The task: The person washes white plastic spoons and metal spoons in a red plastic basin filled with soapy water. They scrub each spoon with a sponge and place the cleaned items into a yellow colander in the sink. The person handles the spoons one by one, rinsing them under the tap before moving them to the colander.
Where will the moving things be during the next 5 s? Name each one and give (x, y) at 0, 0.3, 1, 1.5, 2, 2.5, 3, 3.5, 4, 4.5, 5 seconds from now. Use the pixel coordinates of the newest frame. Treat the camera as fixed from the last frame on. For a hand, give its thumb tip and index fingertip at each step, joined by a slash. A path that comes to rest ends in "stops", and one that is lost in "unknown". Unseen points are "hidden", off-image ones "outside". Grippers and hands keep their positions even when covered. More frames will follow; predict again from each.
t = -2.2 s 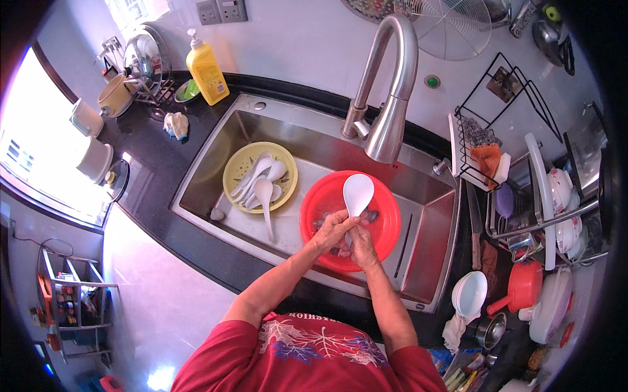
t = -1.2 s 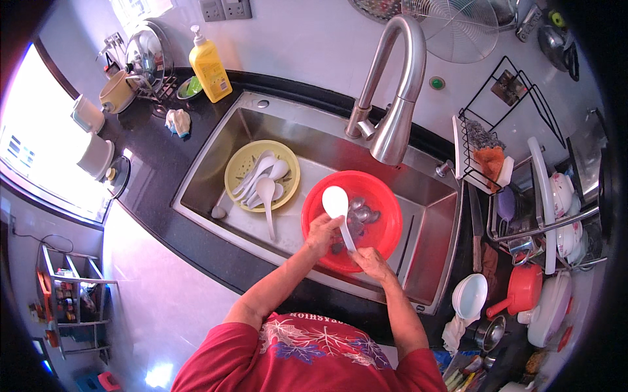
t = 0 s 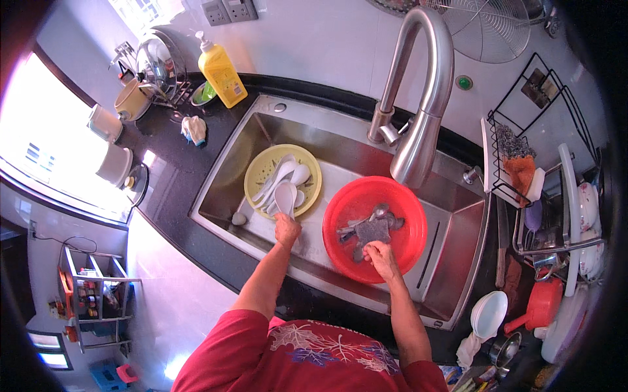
white plastic rice paddle: (286, 201) (281, 190) (264, 177) (259, 179) stops
grey scouring sponge: (372, 232) (375, 229) (380, 224) (371, 235) (372, 257) (372, 257) (372, 257) (372, 257) (372, 257) (377, 254) (370, 221)
small metal spoon: hidden hidden hidden hidden (374, 245) (367, 241) (369, 229) (367, 217) (359, 197) (347, 211) (370, 197)
left hand: (297, 225)/(282, 219) (290, 209)/(276, 201) (262, 184)/(255, 171) (346, 220)/(345, 217) (361, 234)/(361, 233) (357, 205)/(362, 217) (351, 224)/(349, 220) (374, 209)/(379, 216) (370, 198)/(366, 195) (345, 200)/(352, 200) (365, 198)/(379, 197)
right hand: (368, 247)/(365, 249) (371, 247)/(370, 248) (371, 244)/(373, 231) (367, 240)/(366, 235) (373, 242)/(371, 245) (366, 242)/(364, 245) (386, 239)/(384, 238) (372, 218)/(366, 225) (360, 233)/(359, 232) (374, 253)/(372, 246) (372, 220)/(373, 211)

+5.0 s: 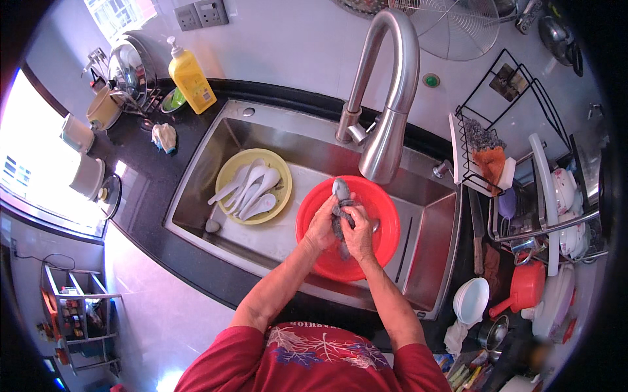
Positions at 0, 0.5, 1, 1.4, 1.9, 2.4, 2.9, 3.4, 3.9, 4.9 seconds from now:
grey scouring sponge: (342, 220) (350, 259) (337, 256) (334, 262) (345, 255) (339, 248) (349, 222) (343, 227) (345, 234) (338, 258)
small metal spoon: (341, 196) (344, 211) (268, 193) (266, 192) stops
left hand: (336, 198)/(349, 195) (343, 218)/(348, 209) (273, 202)/(277, 187) (267, 201)/(267, 185) (336, 237)/(335, 231) (321, 216)/(325, 217) (337, 223)/(338, 221) (327, 215)/(331, 217) (322, 201)/(335, 208) (323, 206)/(331, 204)
right hand: (344, 218)/(344, 210) (345, 246)/(349, 249) (333, 249)/(341, 243) (336, 253)/(341, 242) (346, 236)/(345, 232) (337, 245)/(336, 238) (359, 214)/(367, 207) (339, 227)/(341, 217) (343, 233)/(342, 226) (339, 258)/(335, 254)

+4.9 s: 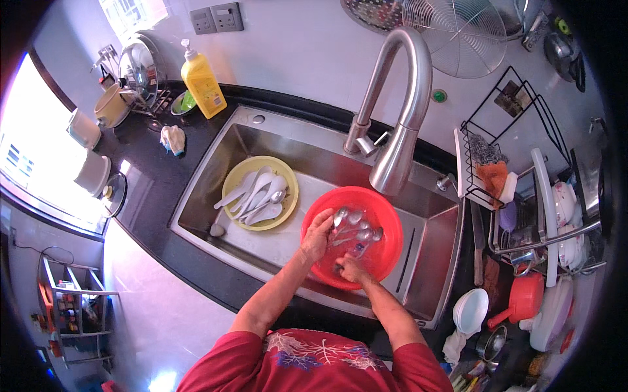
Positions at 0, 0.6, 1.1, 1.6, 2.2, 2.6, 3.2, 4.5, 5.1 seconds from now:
grey scouring sponge: (341, 267) (358, 211) (344, 258) (344, 258) (344, 258) (339, 251) (338, 231) (340, 253) (340, 253)
metal spoon: (336, 225) (339, 233) (339, 223) (350, 252) (346, 218) (317, 212) (328, 231) (338, 233) (346, 210)
left hand: (328, 215)/(336, 214) (339, 220)/(347, 225) (345, 223)/(348, 220) (324, 227)/(323, 226) (351, 208)/(357, 208) (318, 192)/(324, 192) (319, 211)/(335, 215) (327, 230)/(327, 227) (352, 207)/(358, 209)
right hand: (341, 267)/(337, 263) (357, 216)/(362, 207) (345, 236)/(340, 232) (352, 252)/(348, 250) (346, 228)/(340, 239) (340, 257)/(341, 255) (339, 228)/(337, 225) (342, 241)/(340, 243) (352, 236)/(345, 237)

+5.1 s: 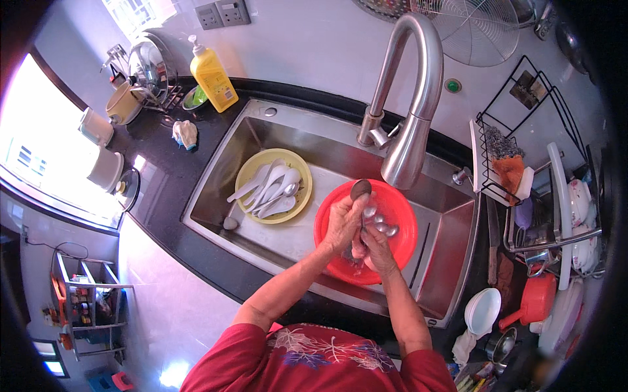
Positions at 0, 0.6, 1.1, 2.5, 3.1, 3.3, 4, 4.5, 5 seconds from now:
grey scouring sponge: (350, 255) (350, 255) (350, 255) (351, 252) (357, 216) (371, 218) (368, 213) (349, 240) (358, 225)
metal spoon: (359, 204) (277, 182) (274, 181) (275, 186) stops
metal spoon: hidden (383, 236) (378, 234) (339, 211) (344, 241) (346, 228) (346, 224) (342, 223) (344, 218)
left hand: (366, 201)/(372, 203) (273, 196)/(271, 189) (263, 197)/(264, 190) (341, 210)/(342, 213) (350, 234)/(350, 233) (347, 232)/(346, 230) (344, 227)/(345, 228) (343, 221)/(347, 222) (341, 215)/(345, 223)
right hand: (366, 230)/(358, 231) (387, 246)/(387, 246) (384, 230)/(387, 232) (350, 257)/(351, 249) (363, 216)/(363, 210) (373, 229)/(374, 222) (371, 217)/(373, 211) (356, 242)/(355, 235) (366, 228)/(367, 223)

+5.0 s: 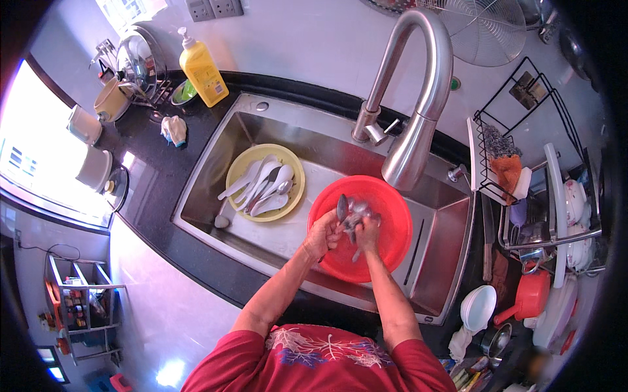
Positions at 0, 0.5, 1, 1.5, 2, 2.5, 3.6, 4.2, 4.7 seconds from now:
grey scouring sponge: (354, 223) (343, 211) (344, 255) (330, 212) (354, 264) (356, 251) stops
metal spoon: (339, 216) (332, 222) (332, 226) (329, 215) (328, 217) (340, 232) (343, 199) (282, 173) (263, 178)
metal spoon: hidden hidden hidden hidden (371, 228) (371, 228) (371, 228) (371, 228) (352, 238)
left hand: (336, 213)/(340, 220) (332, 212)/(341, 217) (331, 208)/(335, 204) (325, 205)/(344, 207) (324, 206)/(334, 208) (332, 211)/(336, 208) (348, 194)/(357, 195) (278, 188)/(277, 186) (256, 193)/(256, 185)
right hand: (360, 225)/(361, 219) (345, 224)/(349, 217) (350, 257)/(349, 253) (335, 220)/(337, 211) (358, 261)/(358, 256) (357, 245)/(353, 249) (350, 233)/(342, 238) (378, 232)/(377, 234) (360, 226)/(360, 225)

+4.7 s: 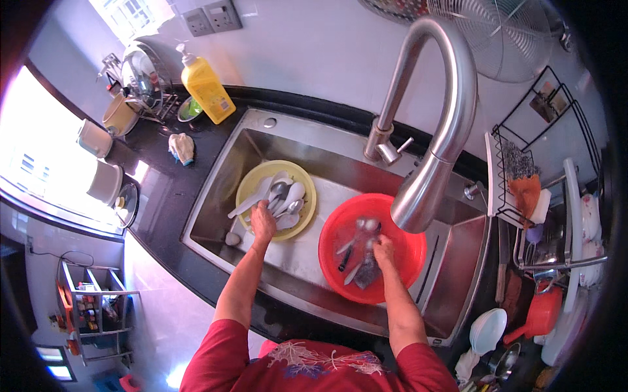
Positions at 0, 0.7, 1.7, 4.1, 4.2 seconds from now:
grey scouring sponge: (368, 272) (368, 272) (360, 242) (377, 266) (377, 266)
metal spoon: (364, 257) (373, 243) (350, 272) (343, 252) (342, 252)
left hand: (267, 210)/(267, 202) (371, 244)/(371, 242) (357, 239)/(359, 254) (345, 230)/(354, 230) (342, 228)/(352, 230)
right hand: (373, 242)/(374, 240) (386, 225)/(381, 232) (367, 233)/(369, 226) (377, 268)/(379, 265) (376, 273)/(377, 270)

